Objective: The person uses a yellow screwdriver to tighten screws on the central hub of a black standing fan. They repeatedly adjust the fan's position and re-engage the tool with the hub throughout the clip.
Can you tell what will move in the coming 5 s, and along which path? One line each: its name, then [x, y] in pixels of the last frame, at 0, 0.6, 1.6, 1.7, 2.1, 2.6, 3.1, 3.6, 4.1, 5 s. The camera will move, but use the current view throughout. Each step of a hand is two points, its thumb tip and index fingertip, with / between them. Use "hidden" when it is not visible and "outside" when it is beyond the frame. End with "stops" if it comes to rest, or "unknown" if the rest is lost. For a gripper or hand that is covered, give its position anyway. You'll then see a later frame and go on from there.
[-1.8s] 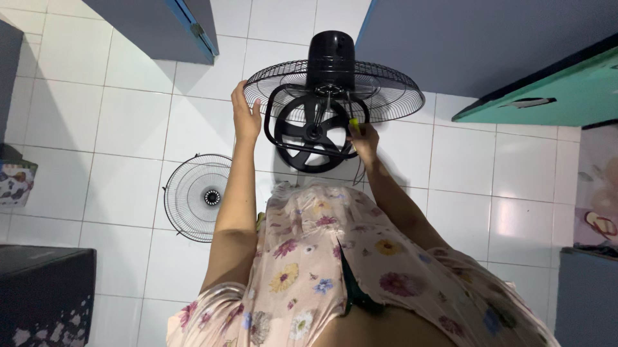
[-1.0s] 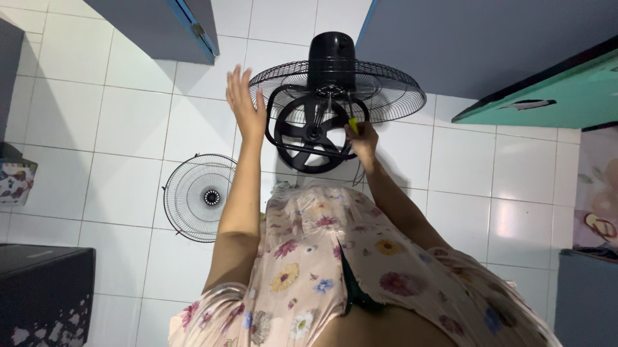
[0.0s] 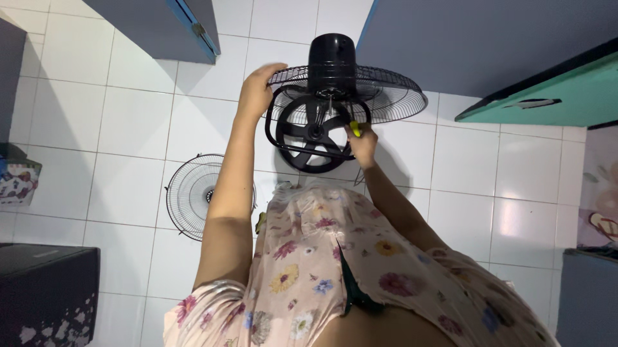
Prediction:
yellow-handled screwdriver: [354, 127] [356, 137] [352, 142] [353, 139] [353, 136] [352, 134] [353, 139] [351, 136] [353, 127] [422, 258]
black standing fan: [331, 94] [333, 94] [333, 96] [332, 96] [332, 97] [331, 96] [331, 90] [480, 116] stops
left hand: [266, 86]/[283, 65] [270, 90]/[285, 70] [267, 90]/[285, 70] [267, 90]/[285, 69] [268, 89]/[284, 69] [264, 86]/[282, 67] [261, 81]/[267, 50] [272, 131]/[259, 105] [290, 175]/[284, 159] [382, 297]/[377, 283]
right hand: [347, 126]/[355, 127] [355, 122]/[350, 127] [354, 116]/[347, 124] [354, 115]/[346, 124] [357, 113]/[344, 122] [352, 113]/[343, 123] [352, 117]/[345, 128] [343, 119]/[342, 128] [341, 120]/[342, 123] [413, 260]/[408, 249]

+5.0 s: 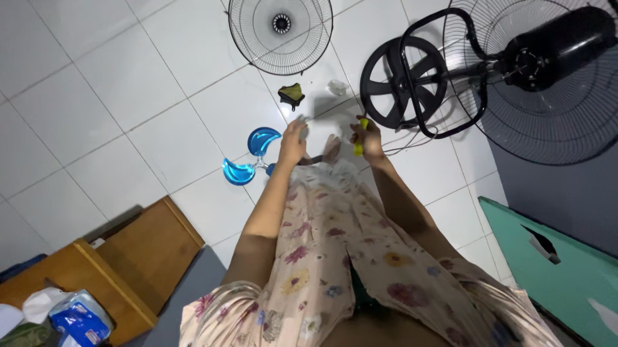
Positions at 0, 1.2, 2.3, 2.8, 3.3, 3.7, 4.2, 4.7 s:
yellow-handled screwdriver: [362, 130] [377, 153] [363, 138] [363, 131] [371, 146] [382, 152] [394, 136] [394, 109]
small metal screw: hidden hidden [334, 118] [330, 113] [341, 121] [365, 126] [376, 108] [377, 73]
left hand: [300, 140]/[305, 124] [344, 163]/[345, 151] [336, 123]/[333, 117] [330, 116]/[331, 115] [342, 125]/[344, 121] [362, 126]/[366, 124] [373, 109]/[377, 106] [375, 71]/[379, 68]
right hand: [353, 125]/[356, 116] [371, 150]/[369, 153] [357, 139]/[356, 139] [357, 132]/[355, 132] [368, 149]/[366, 141] [380, 156]/[377, 146] [392, 141]/[388, 129] [392, 108]/[383, 101]

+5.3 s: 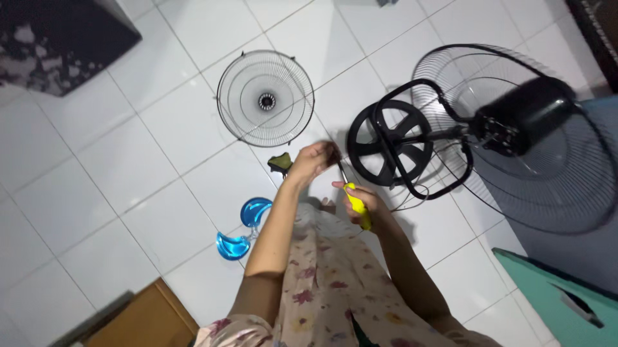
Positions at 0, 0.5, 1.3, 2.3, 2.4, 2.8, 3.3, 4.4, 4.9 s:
yellow-handled screwdriver: [352, 193] [335, 140] [313, 95] [340, 49] [340, 46] [341, 42] [344, 42] stops
black standing fan: [483, 130] [483, 130] [483, 130] [483, 130] [483, 130] [483, 130] [483, 130] outside outside
small metal screw: [335, 149] [327, 98] hidden hidden hidden hidden hidden hidden hidden
left hand: [329, 153]/[336, 146] [319, 94]/[328, 95] [323, 47]/[325, 53] [360, 28]/[367, 21] [360, 29]/[369, 19] [359, 33]/[367, 22] [361, 27]/[368, 16] outside outside
right hand: [349, 189]/[336, 185] [332, 143]/[335, 135] [315, 92]/[313, 91] [336, 50]/[333, 52] [336, 47]/[333, 48] [335, 44]/[332, 47] [339, 44]/[340, 43] [343, 43]/[341, 43] [340, 47]/[347, 49]

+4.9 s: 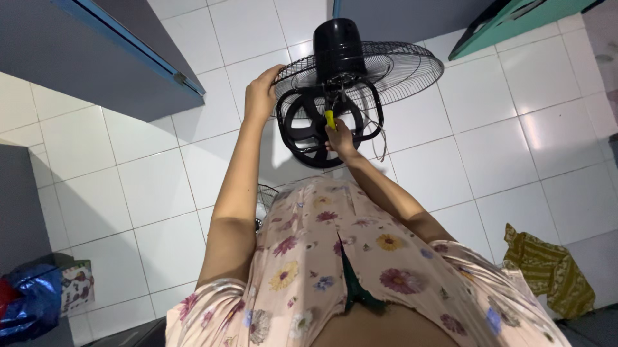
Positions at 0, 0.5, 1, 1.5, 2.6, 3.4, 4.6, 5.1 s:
left hand: [272, 84]/[282, 64] [276, 86]/[286, 64] [274, 84]/[284, 63] [273, 85]/[282, 63] [279, 83]/[272, 55] [260, 68]/[264, 52] stops
right hand: [328, 126]/[331, 120] [332, 124]/[331, 120] [330, 121]/[325, 122] [330, 119]/[328, 123] [323, 113]/[328, 100] [323, 100]/[325, 74] [322, 102]/[328, 75] [326, 107]/[330, 82]

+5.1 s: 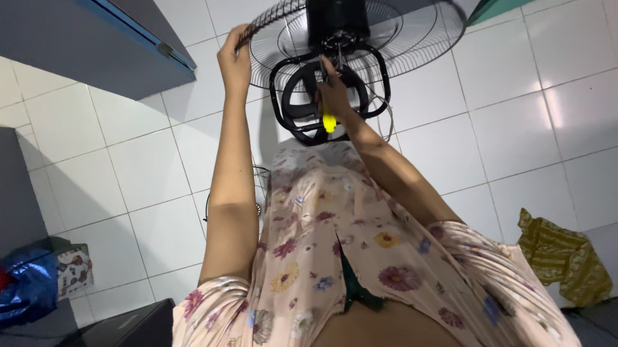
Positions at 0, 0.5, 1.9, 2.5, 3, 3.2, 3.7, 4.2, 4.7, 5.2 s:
yellow-handled screwdriver: [327, 104] [350, 133] [307, 91] [314, 111] [319, 86] [318, 79] [315, 71] [310, 63] [305, 57] [292, 73]
black standing fan: [338, 48] [337, 46] [313, 17] [317, 23] [323, 34] [325, 32] [327, 28] [323, 27] [320, 16] [323, 19]
left hand: [245, 39]/[246, 26] [254, 60]/[231, 39] [279, 71]/[278, 60] [281, 79]/[277, 63] stops
right hand: [319, 85]/[323, 57] [338, 114]/[335, 89] [297, 75]/[295, 39] [302, 94]/[301, 56] [307, 61]/[309, 16] [306, 51]/[304, 9] [305, 40]/[301, 1] [303, 20]/[291, 26] [298, 14]/[282, 11] [293, 32]/[285, 30]

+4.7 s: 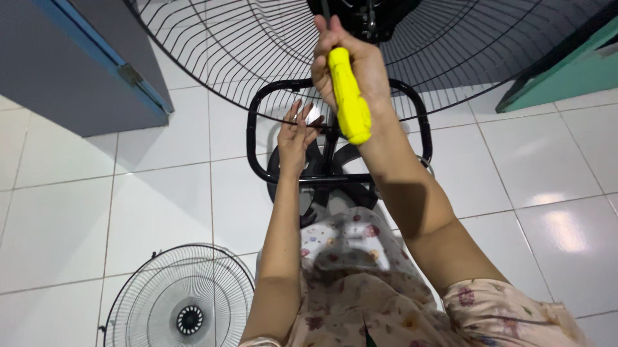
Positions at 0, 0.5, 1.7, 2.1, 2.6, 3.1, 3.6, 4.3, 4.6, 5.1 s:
yellow-handled screwdriver: [343, 79] [325, 95] [347, 87] [353, 85] [349, 92] [341, 92] [348, 88] [339, 93] stops
black standing fan: [361, 43] [364, 48] [377, 47] [376, 45] [386, 51] stops
left hand: [301, 119]/[298, 102] [304, 124]/[300, 106] [317, 120]/[309, 99] [315, 116]/[309, 96] [315, 119]/[310, 98] [317, 122]/[312, 100] [319, 124]/[314, 102] [320, 126]/[313, 104] stops
right hand: [339, 21]/[319, 19] [332, 41]/[322, 36] [353, 26]/[340, 16] [355, 23]/[341, 15] [363, 26]/[353, 27] [368, 18]/[351, 33] [364, 21]/[355, 25] [360, 18]/[352, 32] [357, 22]/[354, 13] [368, 15]/[353, 16]

